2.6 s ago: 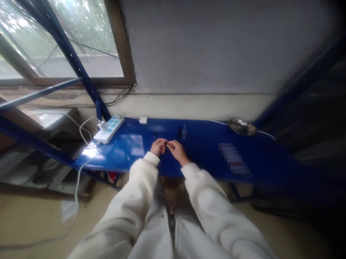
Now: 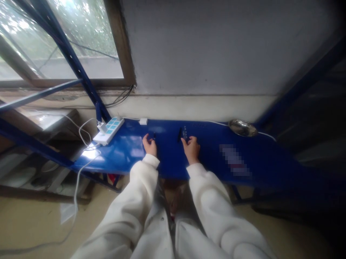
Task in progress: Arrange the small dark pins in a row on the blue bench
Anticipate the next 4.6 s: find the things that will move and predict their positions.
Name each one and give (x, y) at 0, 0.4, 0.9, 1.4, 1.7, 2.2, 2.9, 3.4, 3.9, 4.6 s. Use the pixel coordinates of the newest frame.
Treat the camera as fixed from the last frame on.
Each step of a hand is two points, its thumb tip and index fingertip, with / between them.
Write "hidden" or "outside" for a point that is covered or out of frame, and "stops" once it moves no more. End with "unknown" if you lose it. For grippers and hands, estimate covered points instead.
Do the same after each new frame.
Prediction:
small dark pin: (154, 137) (158, 137) (162, 137) (166, 144) (167, 146) (166, 145) (167, 144) (165, 145) (165, 145) (178, 144)
left hand: (154, 141)/(148, 133) (158, 138)/(159, 129) (160, 135)/(159, 137) (163, 142)/(163, 143) (166, 143)/(165, 144) (164, 141)/(163, 146) (160, 139)/(160, 144) (165, 143)/(165, 143) (162, 141)/(164, 142) (159, 139)/(162, 143)
right hand: (182, 139)/(189, 138) (186, 138)/(190, 136) (178, 143)/(178, 139) (168, 145)/(168, 146) (170, 146)/(169, 149) (169, 146)/(169, 149) (171, 146)/(171, 148) (167, 147)/(166, 146) (167, 148)/(165, 147) (177, 144)/(178, 146)

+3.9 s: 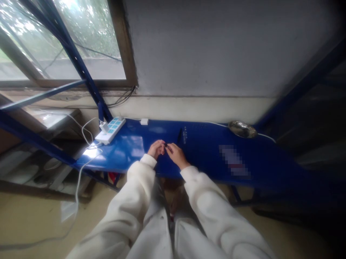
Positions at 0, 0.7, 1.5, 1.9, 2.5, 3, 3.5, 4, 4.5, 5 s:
small dark pin: (165, 145) (178, 144) (182, 145) (182, 144) (182, 144) (182, 145) (177, 144) (173, 144) stops
left hand: (162, 141)/(164, 142) (159, 139)/(163, 143) (159, 140)/(163, 143) (159, 141)/(163, 142) (175, 148)/(180, 138) (171, 143)/(171, 142) (165, 142)/(164, 142) (165, 142)/(164, 142) (171, 146)/(172, 143) (172, 147)/(173, 145)
right hand: (167, 148)/(165, 147) (177, 144)/(178, 146) (182, 145)/(185, 146) (183, 146)/(186, 145) (183, 146)/(185, 145) (183, 146)/(185, 146) (178, 145)/(179, 147) (174, 146)/(175, 148) stops

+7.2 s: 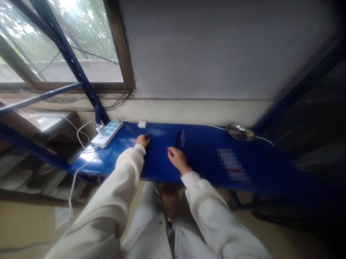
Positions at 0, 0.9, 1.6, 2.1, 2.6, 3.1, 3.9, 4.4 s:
left hand: (150, 139)/(148, 140) (150, 141)/(148, 140) (150, 140)/(148, 141) (164, 142)/(163, 141) (175, 148)/(177, 141) (172, 145)/(172, 143) (175, 147)/(177, 142) (177, 149)/(180, 147)
right hand: (170, 152)/(167, 150) (171, 152)/(167, 150) (177, 148)/(176, 147) (186, 149)/(187, 146) (183, 147)/(184, 146) (182, 147)/(182, 147) (179, 148)/(180, 149) (177, 148)/(179, 149)

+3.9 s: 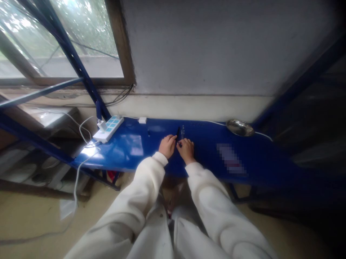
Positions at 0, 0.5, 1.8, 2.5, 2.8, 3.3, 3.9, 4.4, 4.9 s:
small dark pin: (178, 142) (179, 142) (166, 141) (153, 135) stops
left hand: (175, 142)/(177, 137) (177, 144)/(180, 142) (145, 135)/(148, 134) (141, 138)/(143, 138) (141, 138)/(144, 138) (141, 138)/(143, 138) (173, 143)/(176, 132) (175, 140)/(178, 137) (169, 139)/(168, 139)
right hand: (179, 144)/(180, 145) (177, 143)/(179, 144) (166, 142)/(167, 144) (154, 136)/(155, 137) (153, 136)/(154, 136) (154, 136)/(155, 134) (190, 137)/(190, 134) (182, 140)/(184, 139) (182, 139)/(183, 139)

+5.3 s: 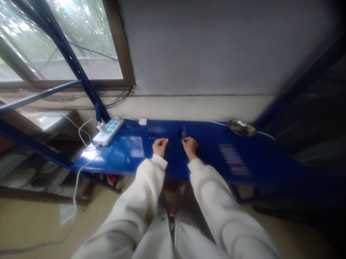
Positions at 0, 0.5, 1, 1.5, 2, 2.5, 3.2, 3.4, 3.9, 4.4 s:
small dark pin: (183, 140) (177, 139) (176, 140) (176, 142) (174, 142) (162, 139) (158, 137) stops
left hand: (168, 140)/(166, 140) (168, 140)/(166, 140) (169, 140)/(167, 139) (172, 143)/(171, 141) (173, 144)/(172, 142) (153, 138)/(158, 140) (149, 140)/(155, 142) (149, 140)/(155, 142) (149, 140)/(155, 142) (164, 139)/(168, 140)
right hand: (184, 140)/(184, 140) (179, 141)/(178, 142) (178, 143)/(177, 144) (178, 143)/(178, 144) (175, 143)/(176, 144) (164, 140)/(164, 139) (158, 138)/(159, 139) (158, 138)/(159, 138) (159, 138)/(159, 137) (180, 136)/(179, 138)

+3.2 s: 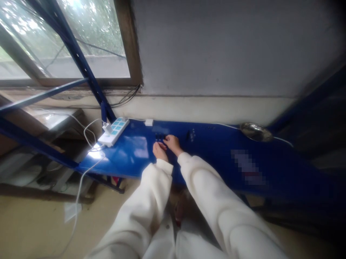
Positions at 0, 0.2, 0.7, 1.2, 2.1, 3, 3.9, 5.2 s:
small dark pin: hidden hidden hidden hidden (190, 142) (187, 141) (179, 143) (178, 141)
left hand: (156, 142)/(162, 144) (156, 143)/(162, 145) (156, 142)/(162, 145) (172, 141)/(176, 143) (183, 141)/(183, 140) (171, 143)/(169, 143) (170, 143)/(169, 143) (175, 144)/(176, 137)
right hand: (165, 140)/(165, 141) (165, 140)/(165, 140) (165, 140)/(165, 139) (189, 139)/(187, 141) (190, 145)/(189, 142) (187, 144)/(184, 143) (182, 148)/(180, 149) (182, 148)/(180, 150)

